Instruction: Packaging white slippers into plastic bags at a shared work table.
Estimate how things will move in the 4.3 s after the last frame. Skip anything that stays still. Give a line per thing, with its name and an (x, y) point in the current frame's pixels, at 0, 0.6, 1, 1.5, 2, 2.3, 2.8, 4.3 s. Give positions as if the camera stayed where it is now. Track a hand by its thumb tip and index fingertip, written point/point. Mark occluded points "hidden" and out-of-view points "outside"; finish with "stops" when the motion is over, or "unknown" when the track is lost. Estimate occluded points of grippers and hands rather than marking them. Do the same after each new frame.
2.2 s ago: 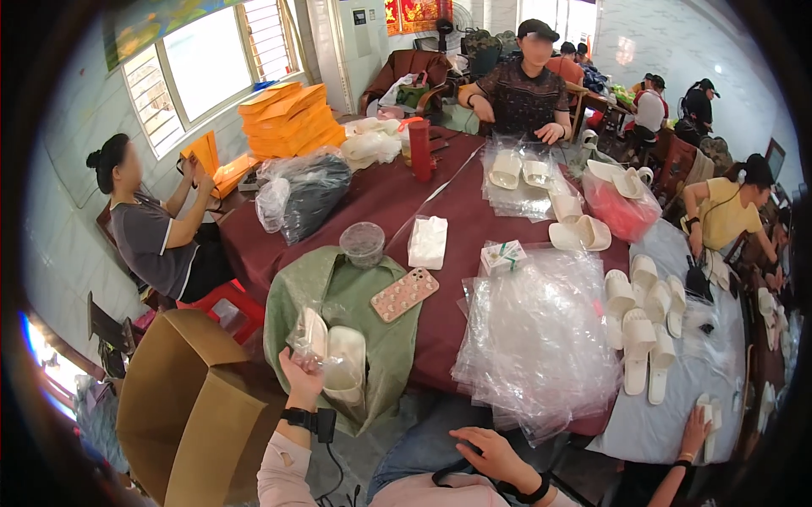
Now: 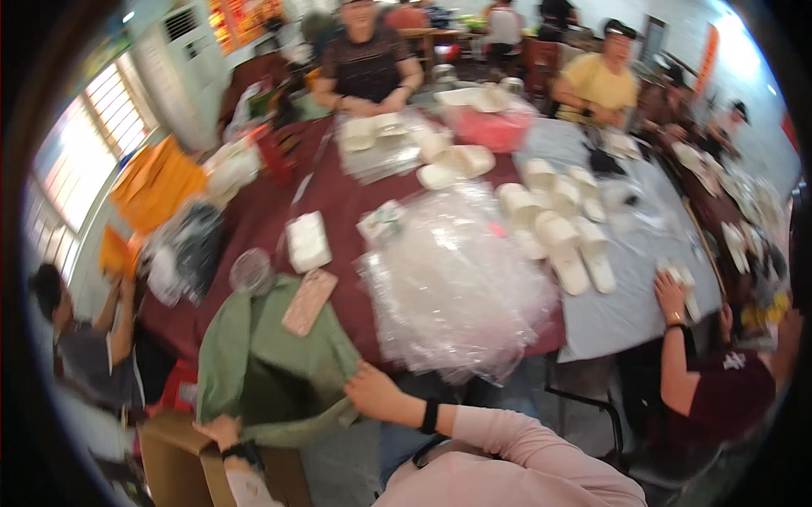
small pink object: (497, 229) (497, 229) (475, 226) (413, 222) (251, 262) hidden hidden hidden
left hand: (237, 417)/(226, 425) (425, 335)/(423, 310) (437, 336)/(430, 311) (442, 335)/(434, 311) (446, 344)/(441, 331) (436, 338)/(430, 309) (432, 337)/(425, 311) (371, 231)/(363, 212)
right hand: (356, 399)/(355, 392) (463, 297)/(459, 286) (482, 236)/(475, 222) (428, 214)/(426, 222) (306, 275)/(298, 282) (383, 328)/(386, 324) (427, 302)/(421, 274) (443, 306)/(431, 273)

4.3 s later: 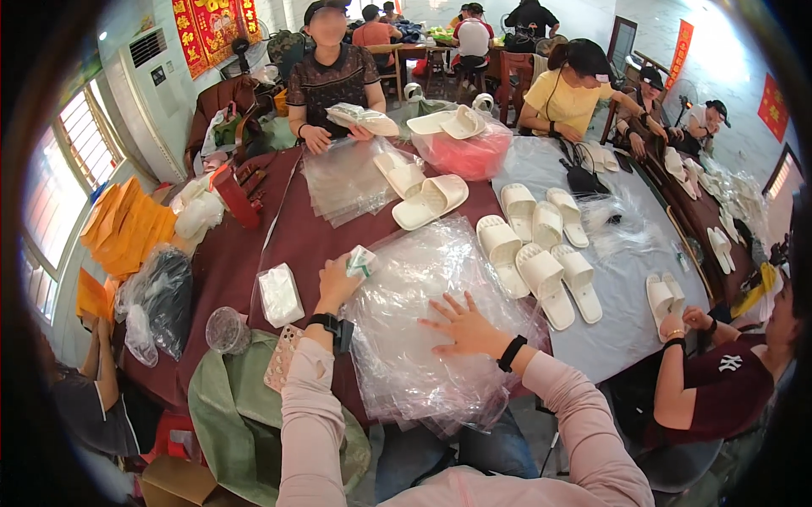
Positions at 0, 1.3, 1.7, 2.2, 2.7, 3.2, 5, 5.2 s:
pair of white slippers: (560, 284) (560, 284) (560, 284) (561, 278) (556, 284) (560, 289) (544, 351) (499, 373)
left hand: (359, 276)/(349, 255) (376, 267)/(371, 249) (362, 286)/(348, 261) (420, 389)/(417, 363) (433, 396)/(431, 374) (436, 399)/(433, 378) (443, 413)/(440, 385) (440, 415)/(443, 384)
right hand: (437, 352)/(422, 320) (465, 320)/(474, 291) (451, 317)/(461, 290) (537, 300)/(545, 286) (544, 287)/(547, 276) (555, 293)/(559, 284) (558, 385)/(555, 361) (510, 404)/(505, 374)

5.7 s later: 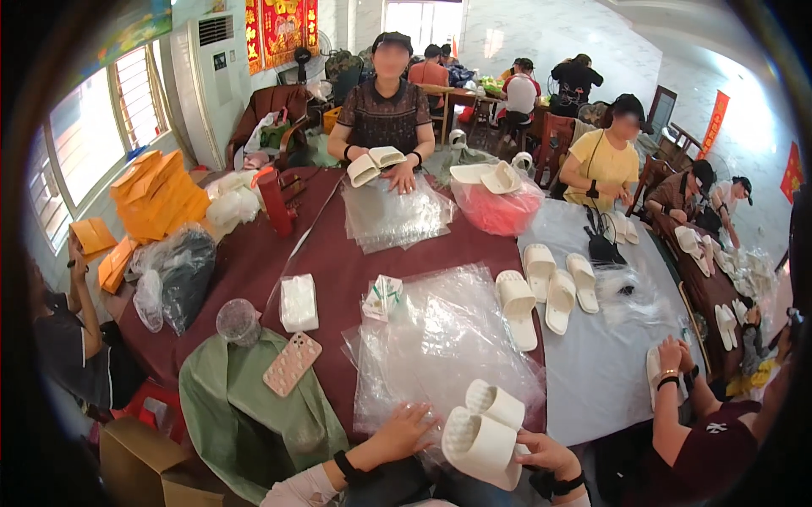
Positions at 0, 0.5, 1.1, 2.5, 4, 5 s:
pair of white slippers: (487, 433) (469, 470) (478, 469) (471, 458) (480, 469) (477, 430)
left hand: (431, 442)/(436, 418) (430, 406)/(431, 397) (431, 434)/(441, 413) (425, 396)/(438, 385) (457, 386)/(447, 380) (427, 370)/(435, 359)
right hand: (512, 461)/(501, 437) (512, 494)/(485, 474) (511, 496)/(489, 473) (496, 489)/(473, 460) (501, 493)/(479, 468) (483, 458)/(476, 429)

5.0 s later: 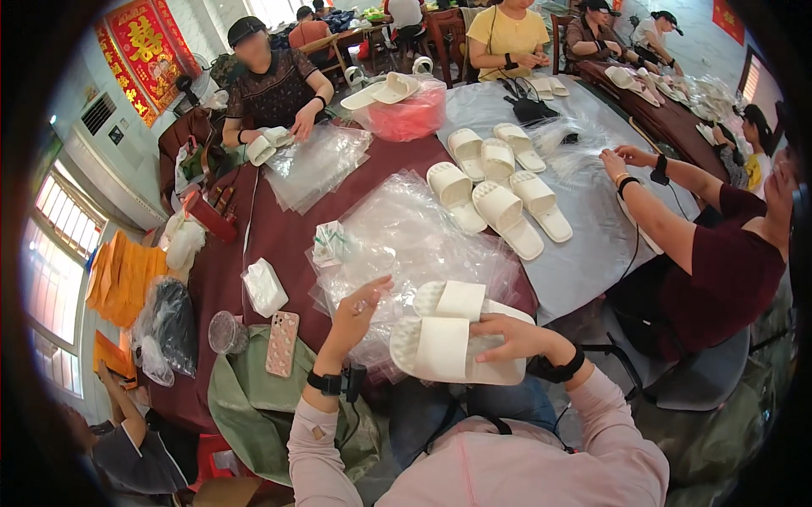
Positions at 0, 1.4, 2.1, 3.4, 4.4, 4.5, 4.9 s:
pair of white slippers: (457, 333) (430, 294) (419, 289) (376, 349) hidden hidden hidden
clear plastic bag: (406, 279) (419, 306) (422, 296) (390, 344) hidden hidden hidden
left hand: (383, 294)/(391, 281) (397, 341)/(384, 320) (413, 345)/(414, 330) (309, 467)/(282, 457) (334, 382)/(314, 363) (375, 361)/(364, 338) (435, 353)/(430, 325)
right hand: (478, 360)/(462, 333) (421, 333)/(430, 300) (454, 394)/(440, 374) (456, 362)/(446, 338) (502, 272)/(502, 261) (519, 247)/(521, 234) (508, 222)/(507, 214)

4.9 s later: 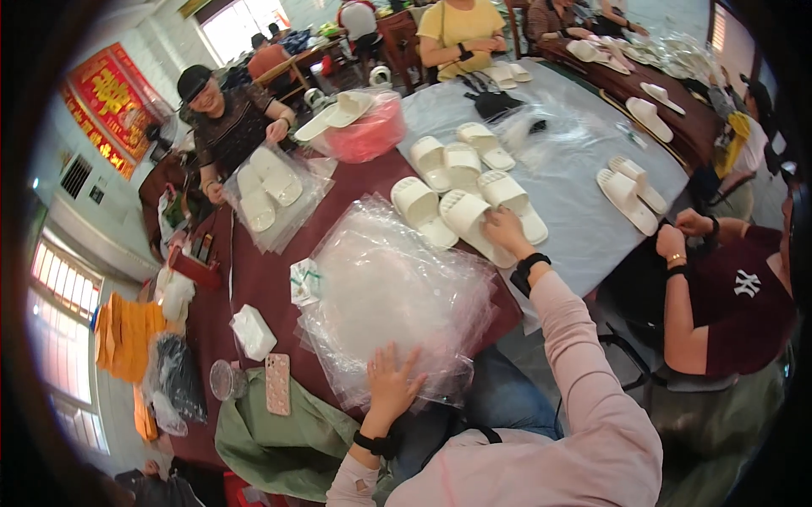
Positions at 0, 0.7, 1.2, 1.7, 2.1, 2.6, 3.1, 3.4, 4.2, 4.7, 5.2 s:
pair of white slippers: (494, 217) (467, 353) (451, 404) (467, 361) (449, 362) (438, 337) (407, 308) (388, 325) (368, 328) (368, 328) (346, 337)
clear plastic bag: hidden hidden (389, 296) (386, 323) (397, 325) (398, 327) (400, 322) (391, 331) (390, 328) (396, 316) (368, 334)
left hand: (423, 375)/(414, 349) (419, 365)/(414, 340) (395, 363)/(395, 345) (376, 365)/(381, 345) (402, 377)/(394, 349) (458, 388)/(462, 358) (467, 426)/(485, 397) (431, 398)/(444, 374) (445, 396)/(434, 371) (374, 366)/(370, 366) (411, 361)/(380, 343)
right hand: (482, 227)/(481, 218) (509, 372)/(493, 352) (492, 412)/(467, 398) (493, 383)/(481, 360) (456, 390)/(450, 370) (445, 380)/(442, 361) (397, 334)/(400, 323) (406, 358)/(394, 346) (419, 309)/(406, 277) (478, 299)/(476, 278) (416, 359)/(406, 362)

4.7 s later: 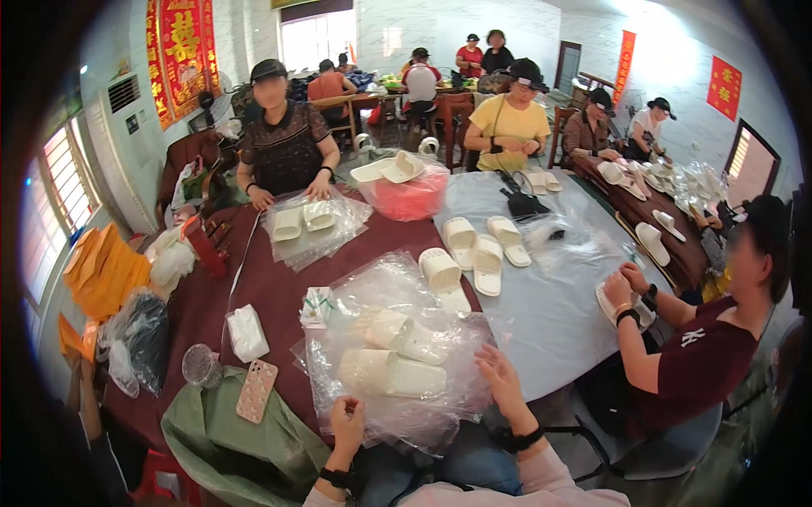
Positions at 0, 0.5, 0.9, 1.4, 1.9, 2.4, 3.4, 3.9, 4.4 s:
pair of white slippers: (396, 354) (369, 361) (267, 426) (243, 490) hidden hidden hidden hidden hidden
clear plastic bag: (400, 361) (382, 366) (280, 421) (239, 491) (262, 481) hidden hidden hidden hidden
white tissue: hidden hidden hidden hidden hidden (244, 326) (390, 287) (459, 225) (503, 196)
left hand: (360, 402)/(356, 402) (409, 403)/(388, 378) (249, 433)/(225, 417) (214, 477)/(215, 474) (238, 464)/(239, 460) (246, 327)/(233, 321) (384, 291)/(386, 282) (401, 316)/(398, 305) (314, 443)/(311, 435)
right hand: (481, 363)/(481, 346) (428, 396)/(418, 397) (438, 440)/(417, 422) (428, 436)/(410, 423) (423, 434)/(409, 422) (411, 441)/(397, 426) (394, 303)/(394, 275) (463, 241)/(469, 229) (493, 209)/(499, 200)

